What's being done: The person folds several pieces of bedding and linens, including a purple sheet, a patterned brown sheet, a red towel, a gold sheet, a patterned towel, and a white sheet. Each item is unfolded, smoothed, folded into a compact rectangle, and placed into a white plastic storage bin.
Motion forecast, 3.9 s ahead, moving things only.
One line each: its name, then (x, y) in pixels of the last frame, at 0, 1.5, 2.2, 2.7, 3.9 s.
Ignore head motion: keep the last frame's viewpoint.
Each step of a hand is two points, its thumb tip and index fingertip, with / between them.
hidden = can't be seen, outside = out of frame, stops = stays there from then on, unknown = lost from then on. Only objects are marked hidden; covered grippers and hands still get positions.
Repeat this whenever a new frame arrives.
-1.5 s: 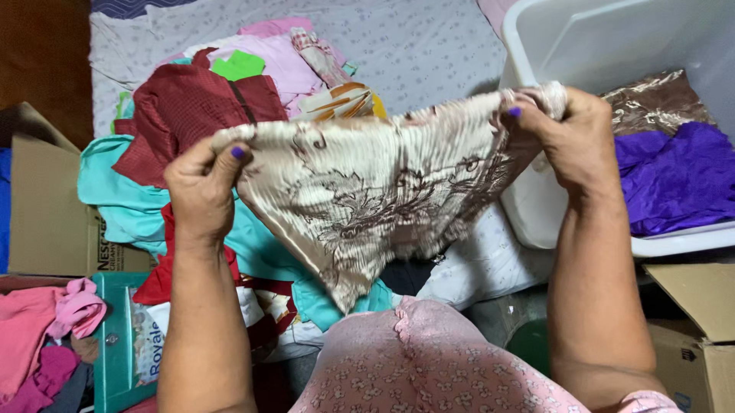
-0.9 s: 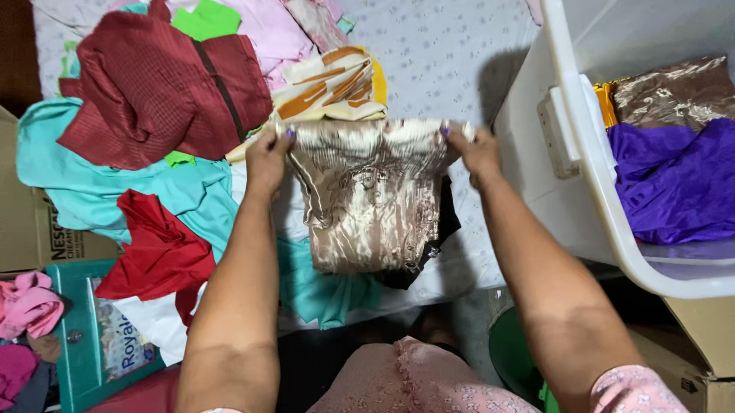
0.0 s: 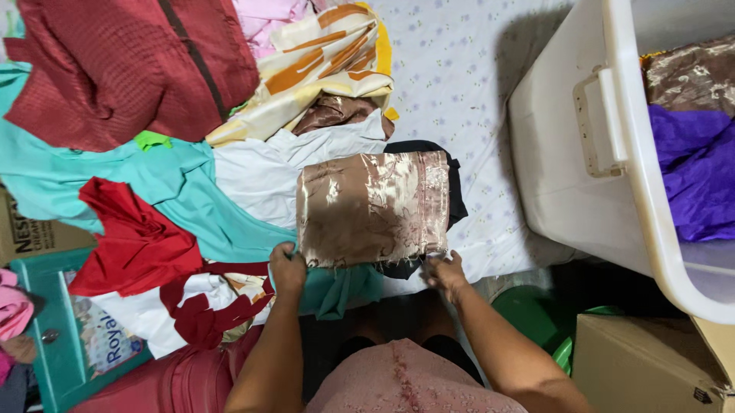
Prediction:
gold satin sheet: (373, 209) (379, 200) (516, 217) outside outside
left hand: (302, 251)/(297, 245) (363, 203)/(373, 184) (429, 121)/(470, 66) outside (660, 119)/(616, 105)
right hand: (431, 258)/(453, 252) (458, 249)/(466, 241) (577, 253)/(526, 213) outside outside

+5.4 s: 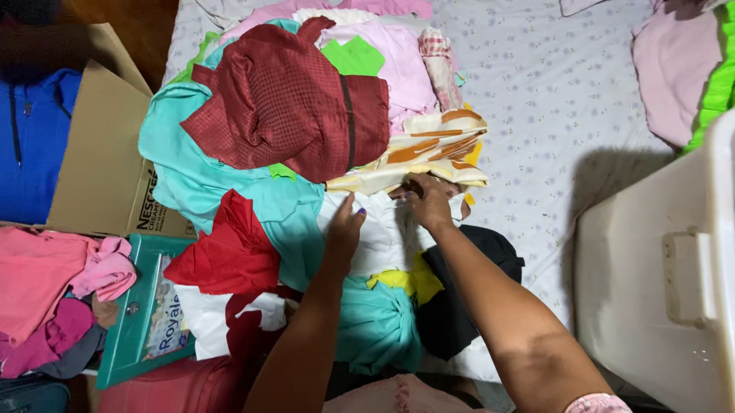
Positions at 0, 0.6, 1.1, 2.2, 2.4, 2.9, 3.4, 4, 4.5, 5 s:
dark red textured cloth with tabs: (287, 103) (287, 103) (296, 103) (360, 232) (387, 236) (481, 242) (518, 271) (588, 242) (549, 236) (553, 223)
cream and orange patterned towel: (425, 151) (427, 162) (460, 157) stops
left hand: (362, 213)/(353, 195) (346, 215)/(346, 202) (350, 219)/(351, 209) (330, 230)/(338, 211) (376, 232)/(361, 207) (465, 300)/(470, 277) (457, 318)/(453, 283) (447, 247)/(439, 225) (409, 189)/(435, 145) (405, 145)/(405, 129)
right hand: (410, 197)/(411, 176) (408, 193)/(403, 183) (353, 151)/(396, 128) (437, 309)/(410, 297) (451, 324)/(427, 312) (480, 290)/(485, 268) (545, 249)/(520, 239) outside/(695, 186) (703, 203)/(700, 200) outside

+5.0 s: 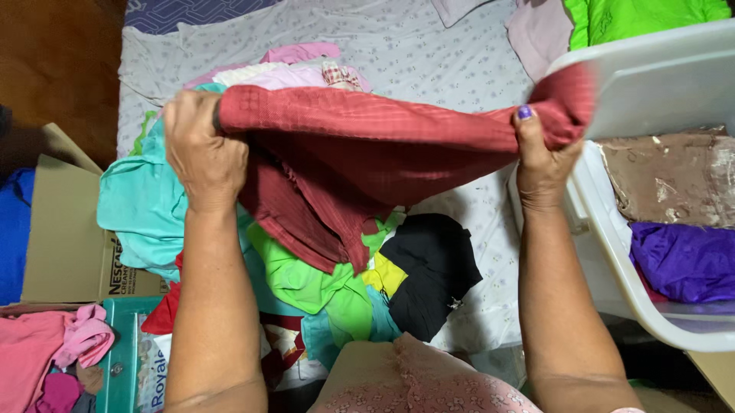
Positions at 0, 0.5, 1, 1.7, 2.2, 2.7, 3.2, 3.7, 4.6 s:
dark red textured cloth with tabs: (373, 155) (300, 96) (313, 211) (317, 228) (316, 216) (315, 222) (317, 214) (368, 194) (387, 196)
left hand: (234, 116)/(228, 103) (100, 92)/(68, 41) (219, 307)/(221, 288) (232, 270)/(236, 259) (260, 277)/(255, 273) (264, 271)/(268, 269) (264, 247)/(258, 236) (391, 213)/(383, 180) (390, 223)/(381, 193)
right hand: (521, 115)/(542, 102) (455, 7)/(448, 21) (410, 233)/(401, 226) (420, 234)/(405, 230) (396, 231)/(400, 233) (392, 232)/(394, 236) (400, 218)/(398, 213) (412, 202)/(394, 200) (417, 192)/(409, 193)

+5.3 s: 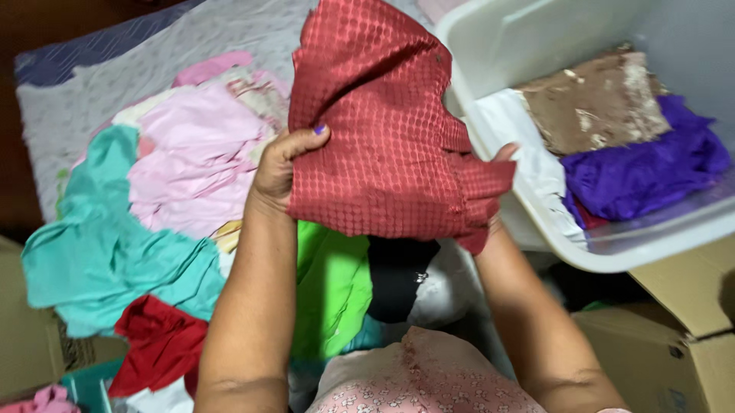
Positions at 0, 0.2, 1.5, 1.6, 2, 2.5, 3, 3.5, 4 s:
dark red textured cloth with tabs: (385, 132) (462, 109) (573, 116) (595, 107) (601, 112) (611, 104) stops
lime green cloth: (331, 287) (331, 287) (331, 287) (331, 287) (331, 287) (331, 287) (331, 287) (331, 287) (338, 262)
left hand: (320, 133)/(338, 100) (432, 85)/(451, 66) (607, 51)/(608, 41) (629, 42)/(627, 27) (620, 75)/(628, 59) (588, 69)/(596, 34) (422, 133)/(403, 96) (314, 250)/(292, 233) (327, 302)/(310, 287)
right hand: (502, 153)/(446, 128) (594, 146)/(568, 102) (639, 124)/(634, 122) (669, 114)/(661, 114) (666, 120)/(651, 133) (616, 55)/(596, 57) (425, 100)/(418, 87) (358, 193)/(360, 178) (339, 263)/(353, 260)

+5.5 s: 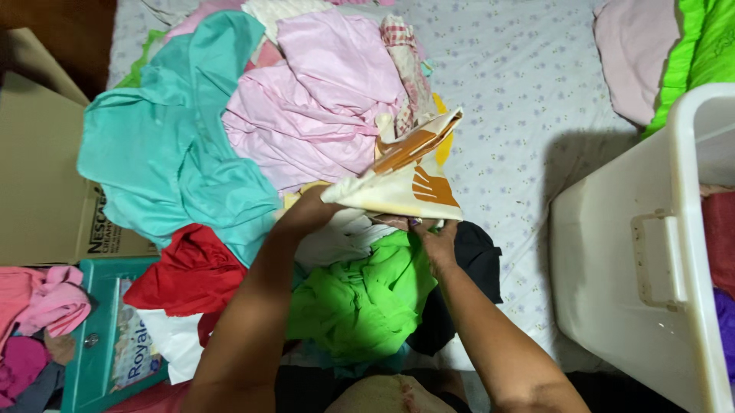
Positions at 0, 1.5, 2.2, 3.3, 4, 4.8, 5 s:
cream and orange patterned towel: (404, 174) (354, 265) stops
brown patterned satin sheet: (400, 221) (496, 223) (451, 327) (466, 291) (575, 278) (513, 324) (547, 288)
left hand: (347, 202)/(350, 197) (443, 281)/(432, 237) (398, 262)/(400, 240) (432, 248)/(420, 206) (435, 297)/(433, 229) (523, 297)/(521, 284) (559, 299)/(551, 259)
right hand: (414, 223)/(443, 210) (549, 252)/(527, 198) (452, 343)/(435, 315) (463, 336)/(462, 308) (615, 267)/(635, 243) (582, 305)/(620, 265) (512, 394)/(581, 314)

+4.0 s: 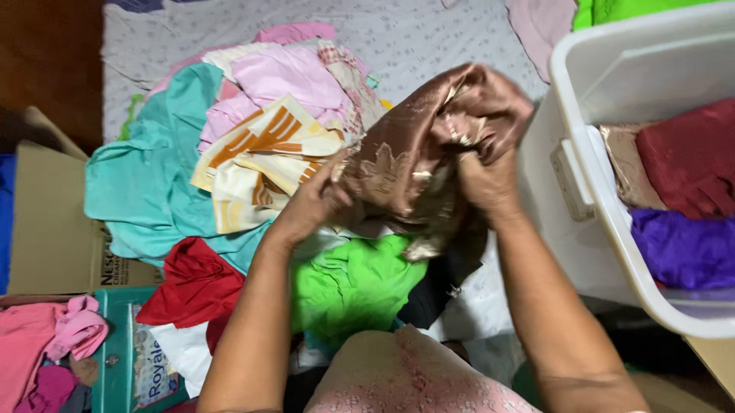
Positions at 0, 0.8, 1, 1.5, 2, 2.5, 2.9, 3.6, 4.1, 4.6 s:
brown patterned satin sheet: (431, 155) (413, 211) (426, 175) (353, 232) (327, 258) (326, 242) (323, 249) (315, 260) (294, 248) (300, 255)
left hand: (346, 194)/(344, 154) (416, 188)/(419, 185) (422, 170)/(422, 152) (281, 276)/(273, 248) (260, 296)/(245, 282) (250, 287)/(216, 264) (239, 292)/(222, 289) (228, 305)/(227, 297) (206, 296)/(209, 291) (245, 296)/(224, 304)
right hand: (452, 140)/(455, 118) (463, 189)/(481, 153) (434, 274)/(474, 203) (393, 292)/(370, 264) (381, 279)/(371, 260) (388, 233)/(379, 194) (385, 244)/(372, 201) (390, 237)/(386, 220) (353, 169)/(345, 162) (346, 185)/(345, 177)

